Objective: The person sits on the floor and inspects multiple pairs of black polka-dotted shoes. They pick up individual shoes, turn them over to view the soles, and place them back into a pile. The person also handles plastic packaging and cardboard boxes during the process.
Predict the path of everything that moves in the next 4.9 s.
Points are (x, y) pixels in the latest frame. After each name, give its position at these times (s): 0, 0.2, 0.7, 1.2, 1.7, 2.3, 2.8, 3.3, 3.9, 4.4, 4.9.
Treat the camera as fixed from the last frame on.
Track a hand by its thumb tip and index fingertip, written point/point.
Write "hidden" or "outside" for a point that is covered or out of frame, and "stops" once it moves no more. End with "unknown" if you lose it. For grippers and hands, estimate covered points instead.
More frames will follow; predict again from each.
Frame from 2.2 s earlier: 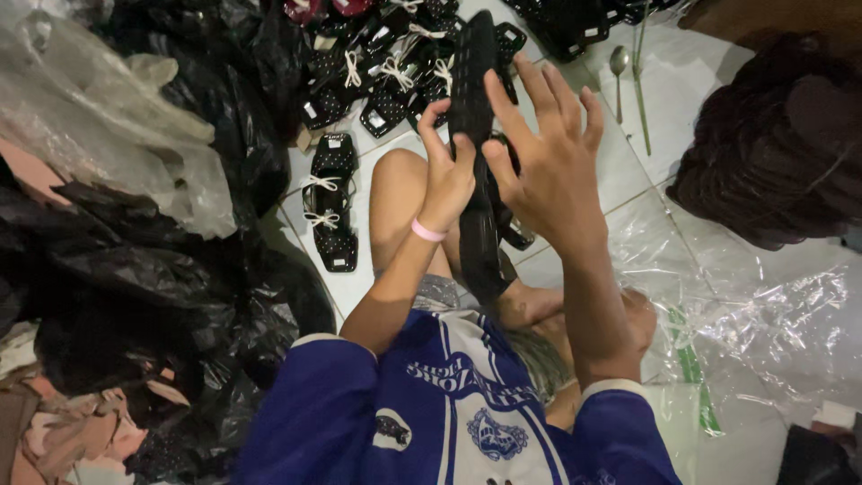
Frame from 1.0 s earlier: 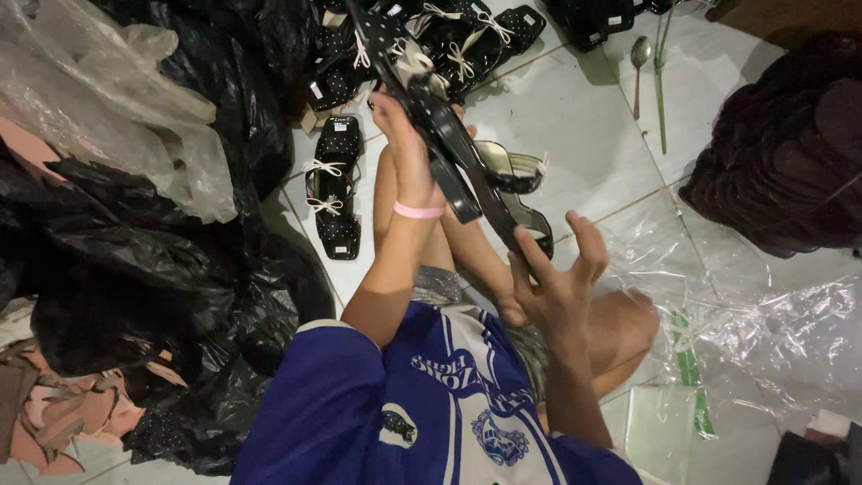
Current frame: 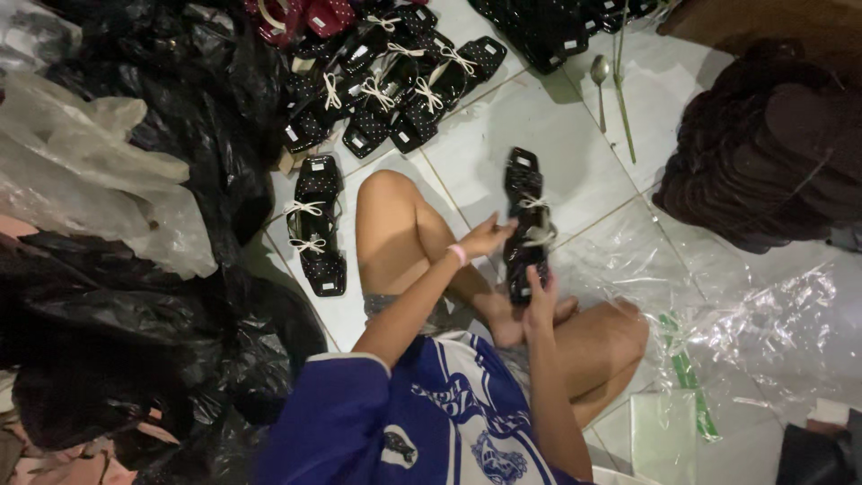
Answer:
black polka-dot sandal pair with white bows: (527, 226) (530, 208) (534, 193) (529, 220) stops
black polka-dot sandal pair with white bows: (447, 90) (447, 90) (456, 68) (485, 108) (559, 268) (498, 255) (480, 323) (402, 352) (414, 308) (447, 298) (464, 259)
left hand: (513, 222)/(509, 219) (479, 168)/(458, 151) (444, 141)/(414, 113) (464, 166)/(444, 137) (476, 183)/(493, 146) (481, 181)/(481, 133) (461, 158)/(482, 122) (453, 139)/(476, 121) (453, 163)/(503, 148) (472, 188)/(480, 143) (487, 226)/(462, 155)
right hand: (527, 268)/(536, 261) (538, 251)/(549, 245) (524, 272)/(542, 267) (541, 271)/(561, 263) (530, 336)/(539, 232) (476, 324)/(527, 235) (469, 353)/(529, 265) (473, 367)/(480, 330) (489, 340)/(490, 277) (508, 282)/(529, 199) (522, 275)/(500, 252)

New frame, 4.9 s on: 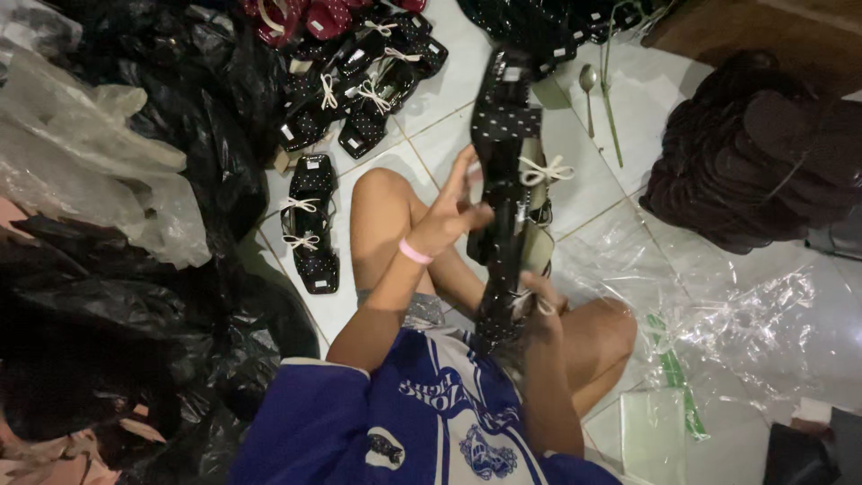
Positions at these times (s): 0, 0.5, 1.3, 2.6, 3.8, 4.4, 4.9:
black polka-dot sandal pair with white bows: (509, 202) (506, 194) (451, 159) (452, 196) (488, 203) stops
black polka-dot sandal pair with white bows: (312, 224) (312, 224) (312, 224) (312, 224) (314, 225) (347, 223) (347, 223)
left hand: (501, 212)/(477, 146) (510, 184)/(467, 136) (457, 144)/(393, 106) (454, 191)/(416, 149) (330, 230)/(291, 228) (329, 212)/(309, 184) (353, 152)/(328, 113)
right hand: (532, 263)/(508, 244) (554, 237)/(514, 216) (507, 293)/(519, 271) (557, 247)/(552, 222) (484, 253)/(512, 232) (476, 270)/(492, 248) (449, 276)/(452, 261)

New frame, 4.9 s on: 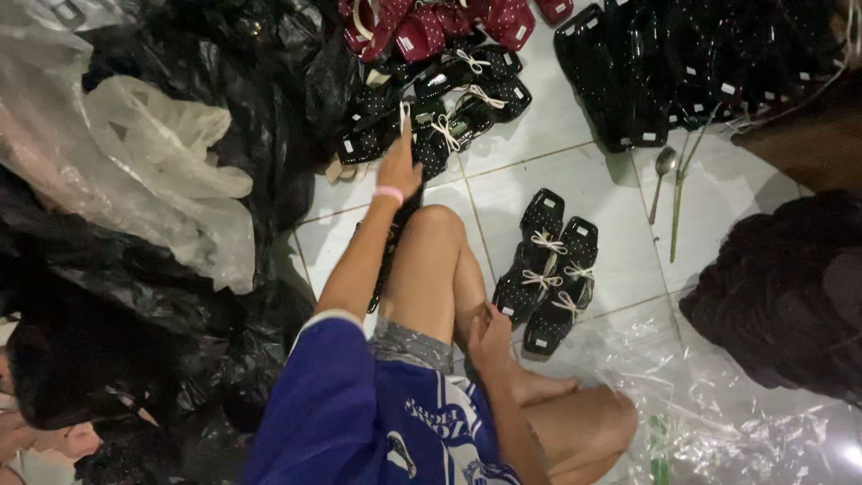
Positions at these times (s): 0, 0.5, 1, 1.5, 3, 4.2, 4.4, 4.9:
black polka-dot sandal pair with white bows: (399, 236) (399, 236) (399, 236) (399, 236) (394, 240) (498, 194) (524, 175) (511, 137)
left hand: (417, 168)/(403, 122) (395, 225)/(392, 207) (488, 343)/(498, 330) (499, 341)/(507, 334) (404, 270)/(359, 240) (493, 229)/(464, 185) (504, 200)/(477, 161) (403, 235)/(391, 238)
right hand: (478, 320)/(486, 305) (480, 316)/(492, 300) (487, 319)/(497, 302) (495, 327)/(508, 308) (490, 318)/(505, 308) stops

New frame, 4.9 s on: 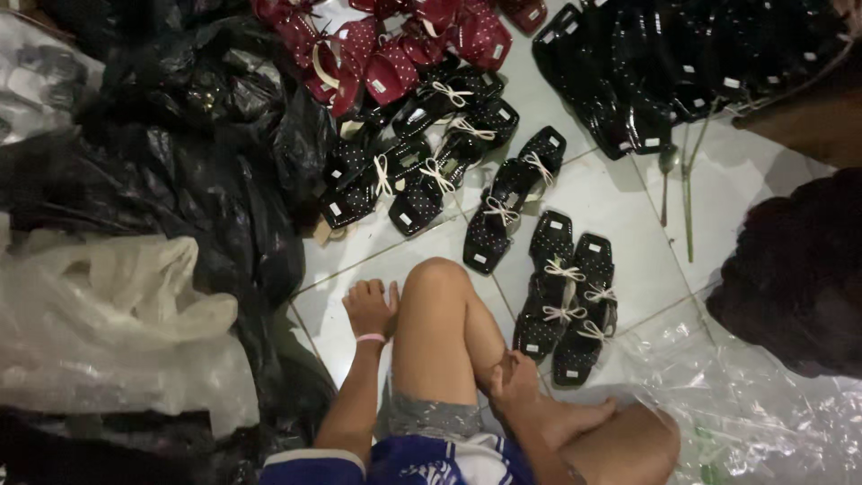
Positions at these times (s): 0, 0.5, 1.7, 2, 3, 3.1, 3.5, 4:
black polka-dot sandal pair with white bows: (391, 135) (391, 135) (391, 135) (393, 142) (407, 196) (408, 195) (404, 186) (410, 185)
left hand: (393, 287)/(380, 292) (397, 291)/(385, 297) (402, 291)/(390, 297) (402, 294)/(389, 302) (407, 291)/(394, 290) (409, 288)/(398, 286) (410, 276)/(395, 271) (394, 274)/(379, 263)
right hand: (499, 368)/(512, 353) (449, 233)/(475, 218) (397, 121)/(421, 123) (384, 118)/(420, 122) (392, 230)/(430, 217) (393, 230)/(430, 215) (409, 205)/(439, 195) (423, 203)/(438, 188)

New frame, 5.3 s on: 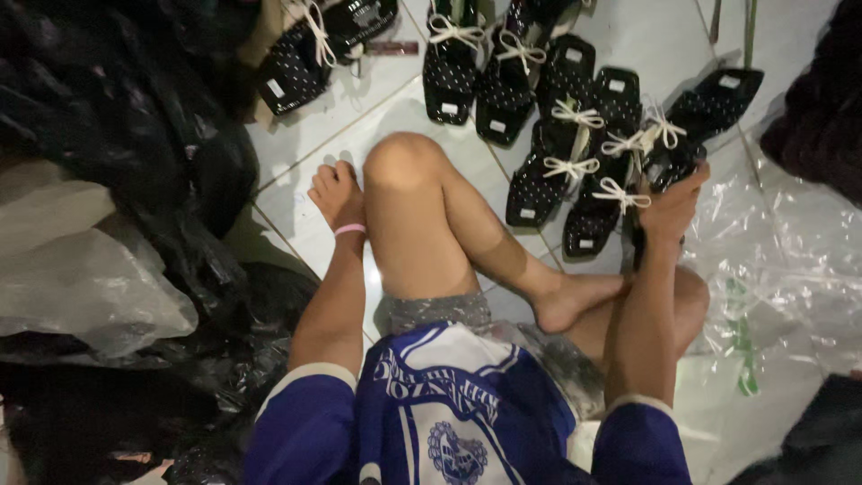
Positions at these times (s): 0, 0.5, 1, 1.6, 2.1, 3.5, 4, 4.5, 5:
black polka-dot sandal pair with white bows: (455, 30) (455, 30) (455, 30) (455, 30) (455, 30) (455, 30) (455, 30) (455, 30) outside
black polka-dot sandal pair with white bows: (673, 155) (690, 167) (676, 159) (686, 167) stops
single black polka-dot sandal with white bow: (323, 47) (323, 47) (323, 47) (323, 47) (323, 47) (338, 34) outside outside outside
left hand: (352, 178)/(349, 176) (348, 174)/(346, 172) (345, 172)/(343, 168) (349, 174)/(343, 169) (368, 174)/(352, 172) (293, 15)/(289, 9) (396, 19)/(367, 12) (471, 47)/outside (468, 46)/(421, 22)
right hand: (643, 181)/(705, 159) (681, 169)/(703, 155) (682, 169)/(697, 153) (514, 130)/(538, 89) (431, 105)/(450, 43) (445, 166)/(445, 160) (445, 169)/(445, 162) (419, 170)/(436, 162) (422, 163)/(435, 151)

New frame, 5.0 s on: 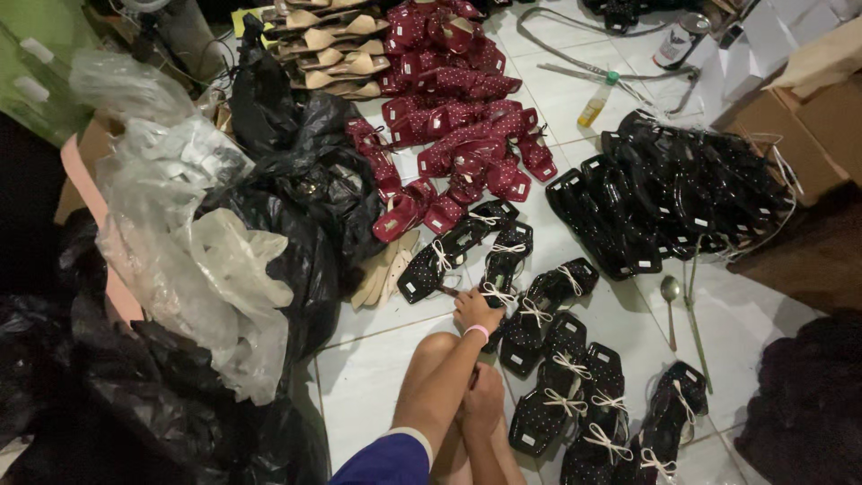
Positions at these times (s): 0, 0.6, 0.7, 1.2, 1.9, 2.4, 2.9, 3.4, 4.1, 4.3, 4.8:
black polka-dot sandal pair with white bows: (501, 280) (496, 275) (493, 273) (500, 276) (538, 290) (530, 278) (597, 437) (672, 391) (552, 186) (559, 181) (559, 181)
single black polka-dot sandal with white bow: (438, 260) (438, 260) (438, 260) (438, 260) (438, 260) (438, 260) (438, 260) (438, 260) (438, 260) (438, 260) (443, 240)
left hand: (504, 309)/(476, 288) (504, 291)/(478, 282) (501, 288)/(473, 282) (496, 297)/(475, 286) (510, 324)/(505, 303) (499, 325)/(497, 308) (534, 460)/(538, 416) (503, 361)/(501, 352) (506, 360)/(495, 353) (503, 340)/(498, 331) (464, 235)/(431, 211)
right hand: (461, 371)/(472, 366) (462, 364)/(469, 360) (466, 363)/(471, 357) (468, 372)/(470, 366) (476, 368)/(478, 366) (500, 414)/(505, 408) (549, 438)/(544, 424) (636, 392)/(636, 380) (570, 204)/(570, 209) (548, 293)/(556, 286) (568, 419)/(581, 404)

